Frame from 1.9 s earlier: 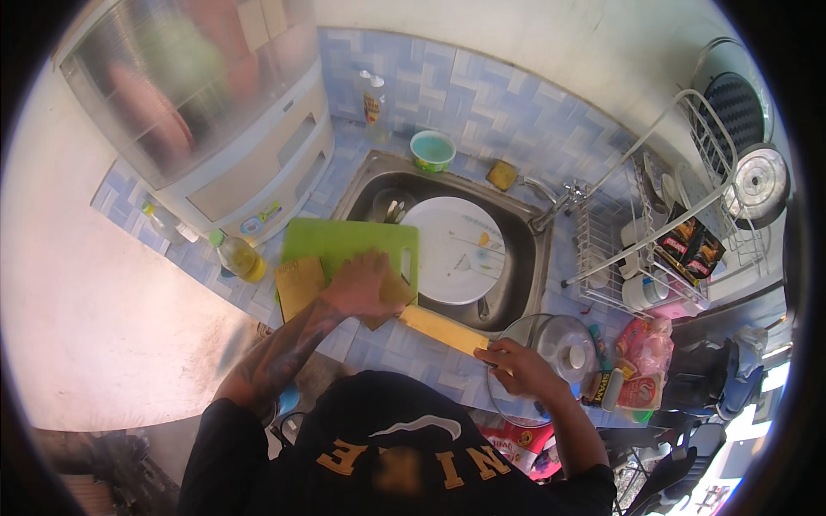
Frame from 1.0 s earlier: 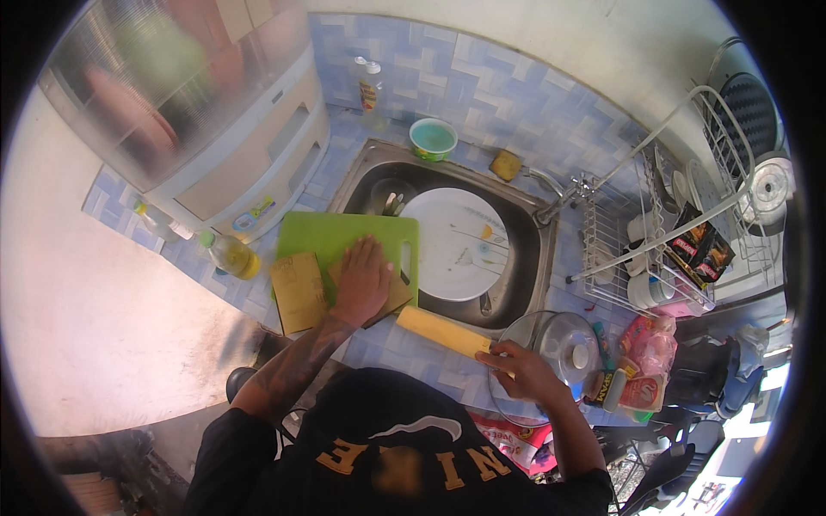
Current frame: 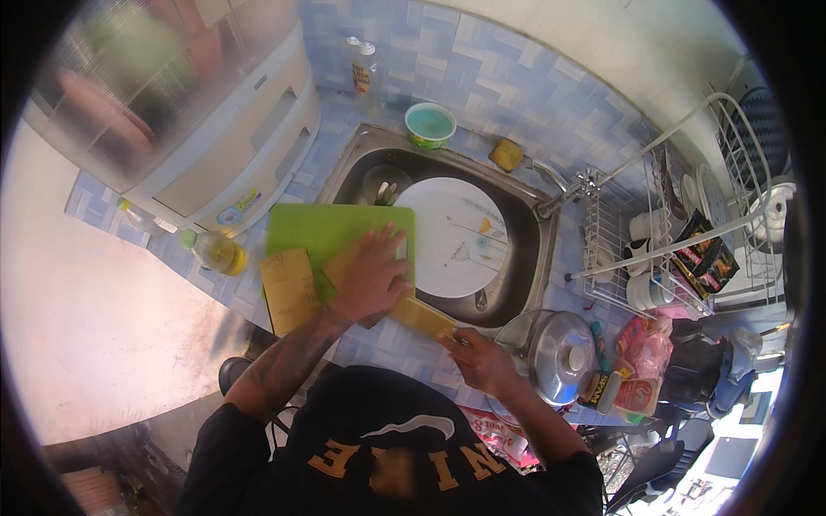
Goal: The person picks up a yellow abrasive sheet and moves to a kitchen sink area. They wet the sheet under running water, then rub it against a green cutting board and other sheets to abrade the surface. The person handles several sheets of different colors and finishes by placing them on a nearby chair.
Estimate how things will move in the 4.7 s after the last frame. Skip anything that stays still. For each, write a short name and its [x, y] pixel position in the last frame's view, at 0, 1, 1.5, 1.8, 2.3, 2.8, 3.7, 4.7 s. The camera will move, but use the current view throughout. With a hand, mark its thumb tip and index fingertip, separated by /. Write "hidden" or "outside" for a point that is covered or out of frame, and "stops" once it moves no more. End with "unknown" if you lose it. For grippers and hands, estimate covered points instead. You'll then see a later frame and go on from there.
knife with a broad golden blade: [430, 321] [416, 303] [428, 299] [429, 299] [472, 263] [447, 322] [423, 297] [400, 256]
green cutting board: [333, 239] [333, 239] [333, 239] [333, 239] [348, 233] [348, 231] [348, 231] [323, 239]
yellow-backed black sandpaper sheet: [355, 273] [351, 273] [352, 270] [352, 269] [372, 276] [360, 274] [364, 272] [349, 262]
left hand: [406, 284]/[408, 269] [384, 268]/[359, 233] [389, 266]/[375, 228] [388, 265]/[362, 226] [406, 307]/[378, 237] [386, 303]/[376, 233] [399, 286]/[374, 238] [405, 315]/[376, 245]
right hand: [456, 359]/[440, 338] [441, 341]/[425, 322] [451, 338]/[437, 320] [460, 338]/[445, 321] [501, 315]/[492, 297] [486, 356]/[471, 341] [451, 340]/[433, 319] [437, 298]/[422, 281]

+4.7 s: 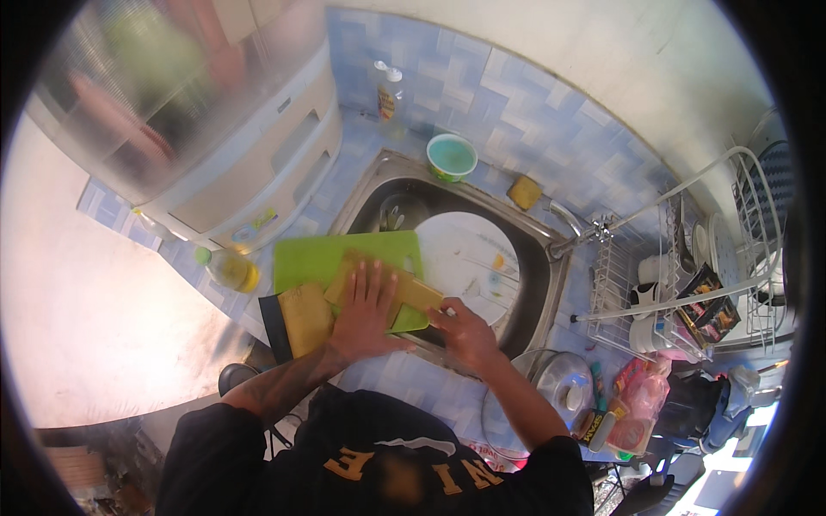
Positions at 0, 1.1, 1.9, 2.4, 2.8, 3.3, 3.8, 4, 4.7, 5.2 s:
knife with a broad golden blade: [416, 294] [453, 316] [444, 269] [399, 289] stops
green cutting board: [338, 264] [376, 296] stops
yellow-backed black sandpaper sheet: [363, 289] [419, 288] [381, 291] [462, 271] [499, 232] [509, 226] [512, 225] [497, 217] [510, 203] [468, 190]
left hand: [413, 345]/[391, 274] [396, 273]/[392, 281] [347, 289]/[345, 288] [464, 244]/[466, 233] [503, 204]/[506, 194] [521, 198]/[525, 198] [526, 211]/[521, 202] [499, 190]/[496, 189] [511, 212]/[511, 207] [457, 186]/[458, 190]
right hand: [446, 330]/[433, 314] [451, 339]/[455, 316] [467, 316]/[478, 315] [590, 221]/[607, 218] [567, 227]/[572, 219] [518, 207]/[518, 216] [531, 214]/[530, 224] [525, 200]/[511, 197] [521, 222]/[525, 209] [505, 222]/[503, 220]

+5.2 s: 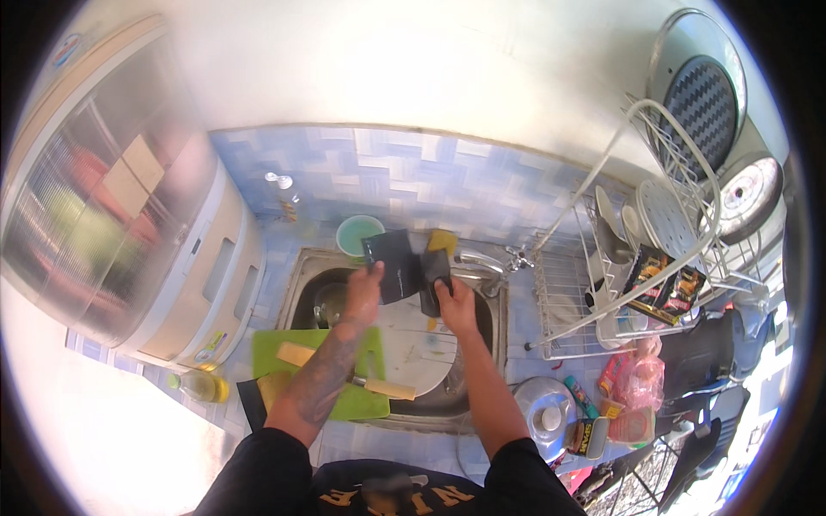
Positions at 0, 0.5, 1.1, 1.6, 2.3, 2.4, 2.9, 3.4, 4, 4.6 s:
yellow-backed black sandpaper sheet: [392, 264] [331, 218] [350, 259] [357, 307] [364, 320] [365, 323] [451, 257] [437, 280] [465, 256] [448, 292]
yellow-backed black sandpaper sheet: [435, 281] [412, 335] [412, 335] [412, 335] [412, 335] [412, 335] [412, 335] [412, 335] [412, 335] hidden
yellow-backed black sandpaper pieces: [272, 391] [272, 391] [272, 391] [273, 400] [218, 400] [213, 411] [254, 419] [312, 360] [448, 356] [424, 267]
black sandpaper sheet: [250, 402] [250, 402] [250, 402] [250, 402] [250, 402] [250, 402] [278, 430] [344, 395] hidden hidden
left hand: [379, 265]/[383, 267] [322, 219]/[322, 205] [334, 264]/[343, 264] [308, 417]/[284, 367] [208, 415]/[209, 390] [211, 428]/[209, 404] [263, 436]/[231, 409] [311, 372]/[308, 348] [424, 355]/[431, 342] [431, 272]/[436, 264]
right hand: [432, 284]/[432, 282] [355, 265]/[364, 239] [350, 263]/[356, 251] [361, 307]/[358, 297] [369, 325]/[362, 316] [374, 325]/[366, 315] [453, 256]/[453, 257] [446, 276]/[442, 273] [457, 268]/[451, 264] [452, 284]/[453, 283]

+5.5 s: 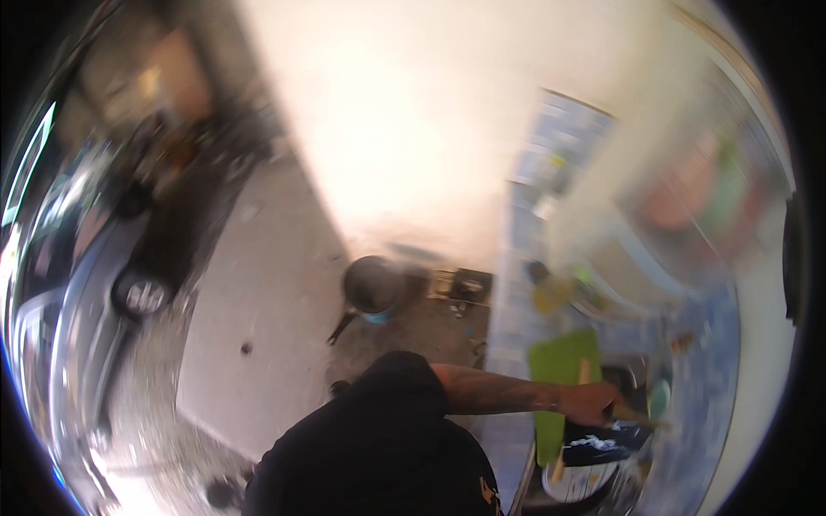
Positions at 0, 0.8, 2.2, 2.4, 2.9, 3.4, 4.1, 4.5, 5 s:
yellow-backed black sandpaper sheet: hidden hidden [203, 130] [227, 137] [185, 133] [160, 132] [140, 131] [120, 144] [105, 162]
yellow-backed black sandpaper pieces: [617, 428] [232, 318] [156, 263] [168, 241] [158, 165] [139, 156] [108, 173] [103, 180] [105, 181]
left hand: [601, 421]/[624, 409] [171, 325]/[186, 328] [137, 245]/[136, 249] [148, 224]/[141, 233] [139, 156]/[140, 160] [124, 149]/[126, 153] [102, 163]/[104, 163] [95, 172]/[97, 173] [96, 179]/[95, 185]
right hand: outside [252, 316]/[261, 300] [201, 141]/[205, 137] [224, 142]/[232, 142] [193, 145]/[199, 147] [159, 130]/[163, 133] [139, 131]/[142, 130] [120, 143]/[121, 143] [106, 161]/[105, 163]

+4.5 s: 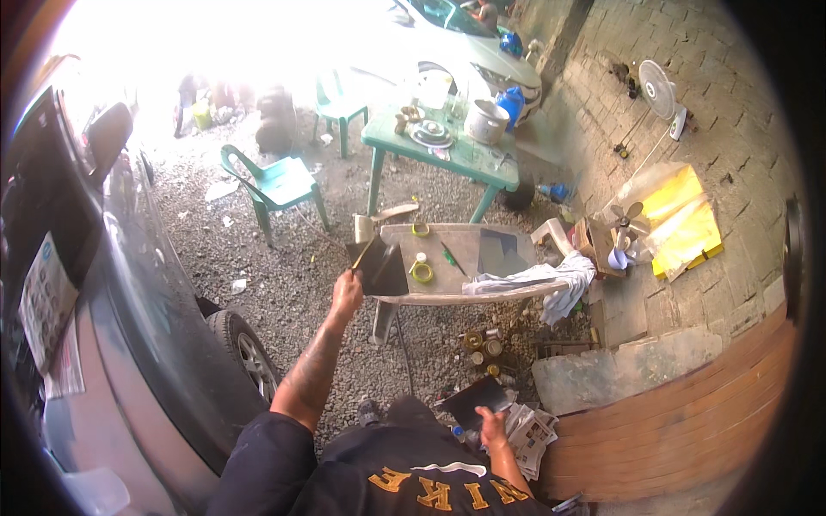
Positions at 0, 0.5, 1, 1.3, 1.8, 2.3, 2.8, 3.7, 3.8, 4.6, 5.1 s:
yellow-backed black sandpaper sheet: [475, 402] [408, 321] [457, 298] [460, 294] [455, 296] [454, 292] [482, 292] [495, 289] [482, 281] [238, 137] [188, 129]
yellow-backed black sandpaper pieces: [377, 267] [396, 250] [396, 250] [396, 250] [396, 250] [396, 250] [396, 250] [396, 250] [396, 250] hidden hidden
left hand: [360, 269]/[359, 280] [356, 255]/[345, 249] [399, 294]/[404, 292] [389, 302]/[390, 301] [387, 295]/[383, 295] [326, 234]/[322, 227] [319, 376]/[300, 371] [324, 324]/[314, 330] [317, 318]/[307, 325] [231, 137]/[232, 150] [190, 121]/[192, 128]
right hand: [477, 408]/[476, 411] [408, 324]/[406, 313] [467, 297]/[470, 296] [462, 290]/[473, 302] [456, 292]/[468, 306] [459, 294]/[467, 295] [483, 290]/[485, 294] [496, 280]/[490, 281] [483, 271]/[478, 273] [241, 130]/[239, 139] [189, 127]/[188, 133]

